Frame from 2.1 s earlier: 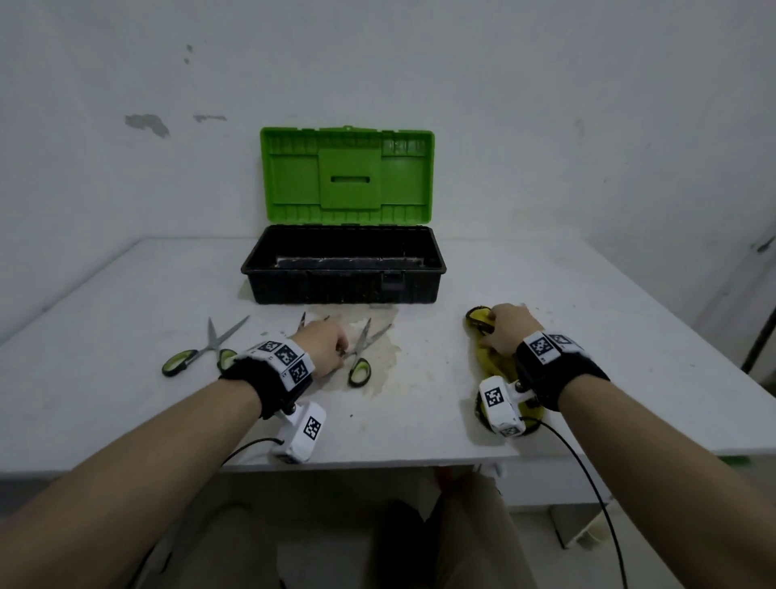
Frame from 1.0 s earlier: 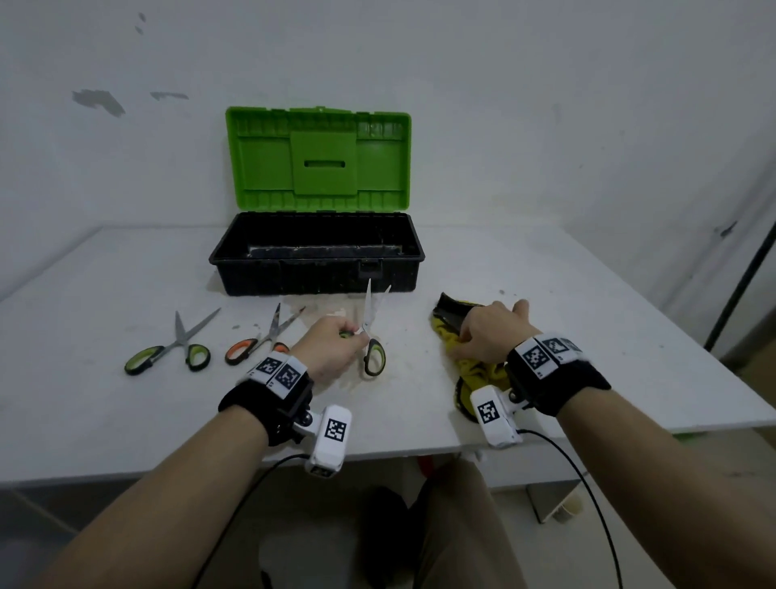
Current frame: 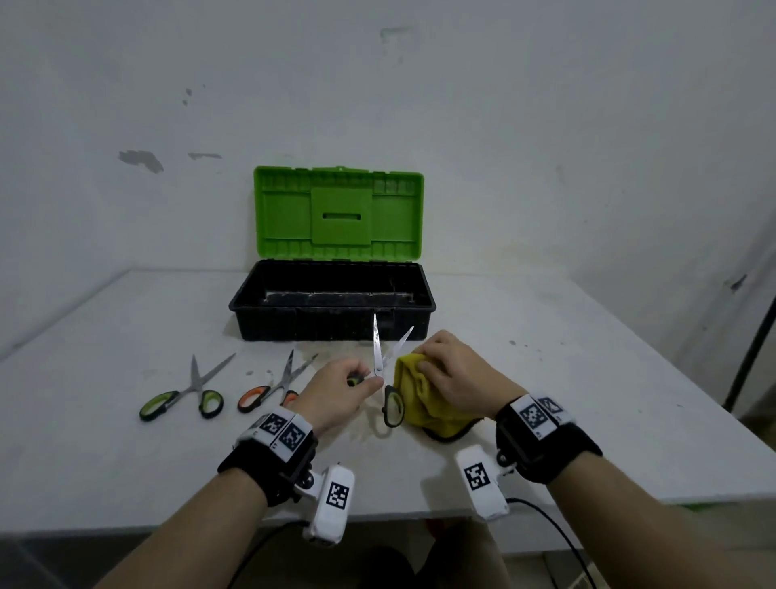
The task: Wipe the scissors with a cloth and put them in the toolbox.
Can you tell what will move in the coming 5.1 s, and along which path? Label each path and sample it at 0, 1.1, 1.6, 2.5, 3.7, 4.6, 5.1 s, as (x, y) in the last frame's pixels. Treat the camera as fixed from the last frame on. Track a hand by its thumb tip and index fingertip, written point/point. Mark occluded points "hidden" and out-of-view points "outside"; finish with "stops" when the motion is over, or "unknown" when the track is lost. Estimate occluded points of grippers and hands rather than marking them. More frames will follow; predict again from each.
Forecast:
green and black handled scissors: (380, 370) (391, 374) (387, 376) (395, 376) (393, 377) (383, 381) (391, 401)
yellow cloth with black trim: (427, 401) (419, 393) (436, 392) (426, 422) (421, 417) (457, 393) (421, 428)
left hand: (382, 375)/(372, 385) (391, 372)/(381, 386) (389, 374)/(377, 390) (394, 374)/(385, 387) (393, 373)/(383, 384) (382, 380)/(367, 397) (392, 391)/(374, 396)
right hand: (419, 362)/(412, 361) (409, 362)/(404, 358) (428, 344)/(425, 343) (403, 373)/(398, 371) (408, 355)/(409, 355) (459, 330)/(458, 333) (403, 372)/(406, 368)

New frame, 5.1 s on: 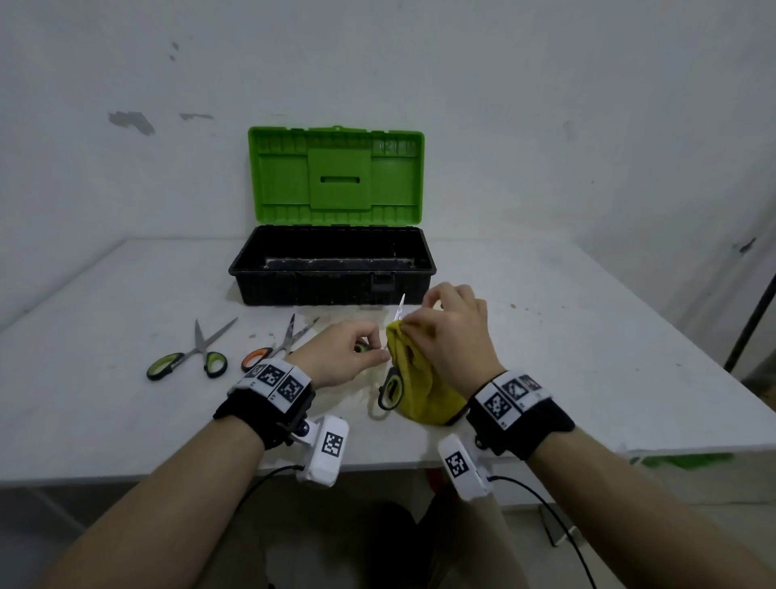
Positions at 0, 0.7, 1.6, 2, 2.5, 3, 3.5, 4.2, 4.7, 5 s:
green and black handled scissors: (390, 359) (387, 376) (385, 366) (385, 384) (386, 369) (388, 364) (392, 353) (385, 379) (392, 359) (386, 336)
yellow cloth with black trim: (420, 385) (423, 391) (420, 378) (416, 399) (416, 392) (414, 403) (417, 400) (416, 408) (431, 398) (440, 379)
left hand: (391, 350)/(374, 355) (391, 358)/(385, 365) (390, 360)/(383, 369) (391, 361)/(385, 371) (387, 356)/(379, 368) (388, 354)/(383, 365) (388, 342)/(385, 355) (371, 362)/(379, 345) (368, 359)/(383, 349) (379, 335)/(378, 353)
right hand: (402, 331)/(405, 328) (399, 334)/(397, 330) (411, 323)/(408, 322) (397, 346)/(393, 343) (401, 343)/(397, 341) (395, 357)/(393, 355) (391, 347)/(389, 345) (395, 361)/(394, 359) (422, 341)/(421, 342) (435, 330)/(434, 319)

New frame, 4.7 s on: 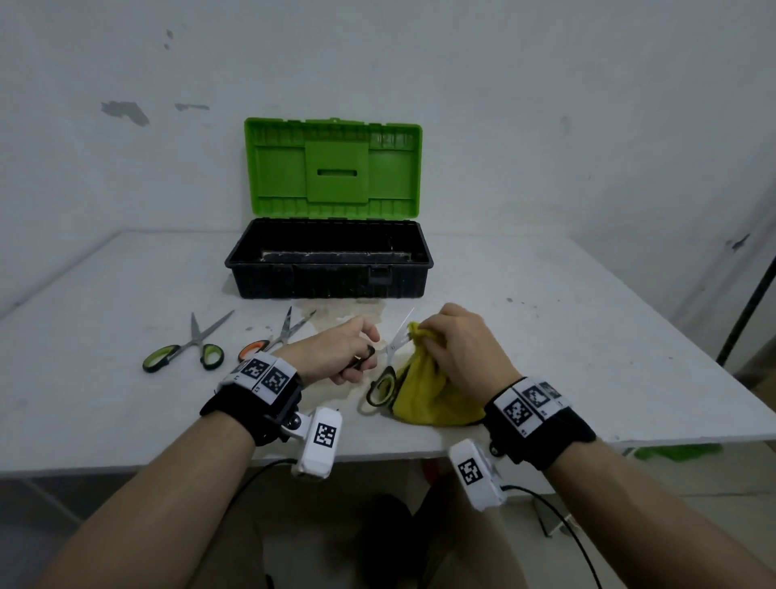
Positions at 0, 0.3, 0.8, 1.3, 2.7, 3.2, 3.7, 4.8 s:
green and black handled scissors: (389, 351) (383, 328) (383, 322) (398, 343) (390, 338) (402, 336) (401, 339) (382, 338)
yellow cloth with black trim: (428, 390) (437, 371) (434, 376) (432, 384) (426, 371) (424, 372) (435, 365) (440, 351)
left hand: (366, 351)/(380, 341) (377, 327)/(375, 345) (369, 312)/(384, 322) (382, 343)/(404, 330) (390, 338)/(382, 341) (400, 336)/(392, 337) (399, 343)/(390, 345) (382, 340)/(375, 344)
right hand: (419, 333)/(418, 334) (432, 322)/(431, 311) (424, 326)/(422, 318) (413, 333)/(413, 325) (410, 315)/(410, 305) (409, 326)/(411, 314) (427, 316)/(423, 309) (441, 295)/(438, 303)

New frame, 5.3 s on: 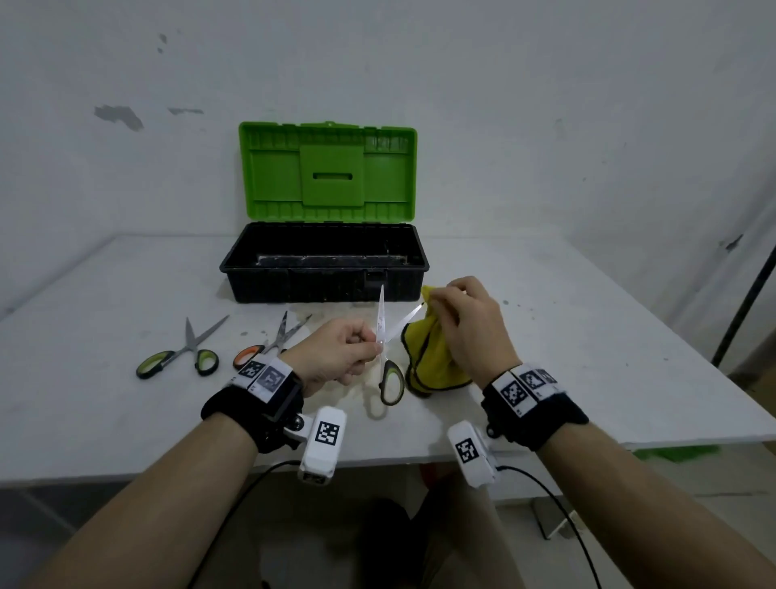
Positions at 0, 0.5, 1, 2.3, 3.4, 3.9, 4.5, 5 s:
green and black handled scissors: (382, 344) (383, 347) (379, 351) (381, 365) (388, 364) (383, 358) (385, 366) (381, 372)
yellow cloth with black trim: (432, 352) (429, 365) (424, 384) (418, 364) (427, 357) (420, 406) (427, 416) (425, 414)
left hand: (380, 349)/(372, 348) (380, 351)/(373, 352) (373, 351)/(375, 354) (379, 356)/(379, 373) (385, 358)/(383, 376) (376, 350)/(377, 362) (373, 345)/(371, 351) (369, 351)/(369, 354)
right hand: (435, 300)/(432, 299) (427, 314)/(423, 314) (405, 337)/(401, 331) (410, 307)/(407, 309) (422, 294)/(418, 298) (384, 354)/(382, 358) (388, 364)/(385, 364) (391, 356)/(391, 358)

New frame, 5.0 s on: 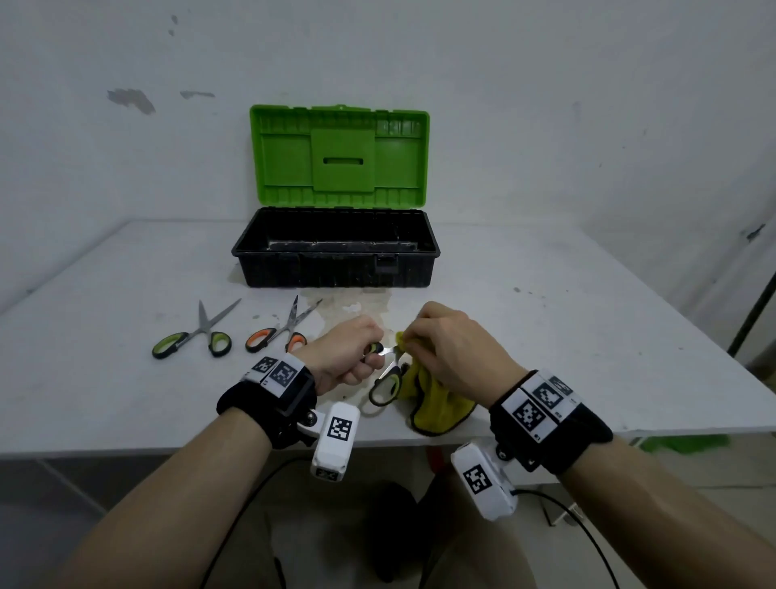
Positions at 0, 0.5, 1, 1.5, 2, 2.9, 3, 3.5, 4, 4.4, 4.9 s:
green and black handled scissors: (392, 356) (395, 327) (398, 305) (410, 272) (403, 275) (377, 222) (367, 232) hidden hidden hidden hidden
yellow cloth with black trim: (435, 397) (451, 379) (464, 344) (445, 351) (445, 351) (445, 351) (445, 351) (445, 351) (445, 351) (455, 345) (446, 348)
left hand: (379, 334)/(379, 338) (369, 313)/(370, 319) (375, 301)/(385, 303) (388, 269)/(397, 275) (389, 288)/(393, 293) (244, 229)/(242, 236) (239, 236)/(246, 247) (238, 248)/(241, 245) (238, 248)/(236, 245) (278, 306)/(274, 300) (276, 328)/(275, 332)
right hand: (402, 339)/(401, 342) (429, 323)/(430, 329) (472, 302)/(474, 300) (421, 289)/(420, 303) (410, 288)/(409, 296) (372, 225)/(398, 228) (363, 236)/(387, 235) (344, 263)/(367, 259) (379, 237)/(390, 247) (451, 319)/(472, 319) (444, 318)/(440, 317)

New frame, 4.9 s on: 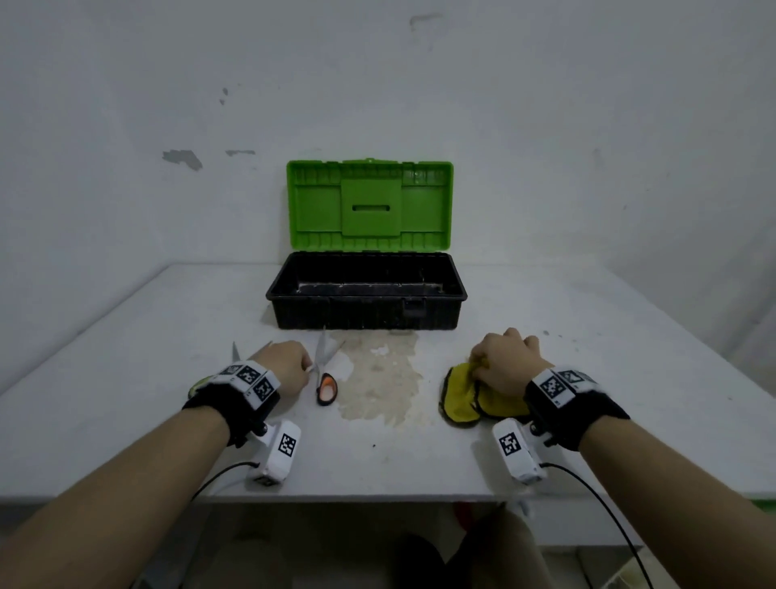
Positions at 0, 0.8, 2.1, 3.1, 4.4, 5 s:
yellow cloth with black trim: (477, 395) (455, 395) (478, 384) (477, 412) (486, 409) (479, 415)
orange and black handled scissors: (318, 366) (398, 371) (423, 372) (434, 384) (427, 379) (413, 388)
left hand: (305, 371)/(304, 374) (399, 365)/(390, 385) (425, 369)/(412, 389) (438, 382)/(425, 397) (431, 379)/(417, 394) (415, 387)/(401, 399)
right hand: (474, 363)/(469, 361) (429, 345)/(427, 339) (470, 325)/(463, 319) (450, 353)/(443, 349) (458, 355)/(449, 348) (452, 362)/(447, 343)

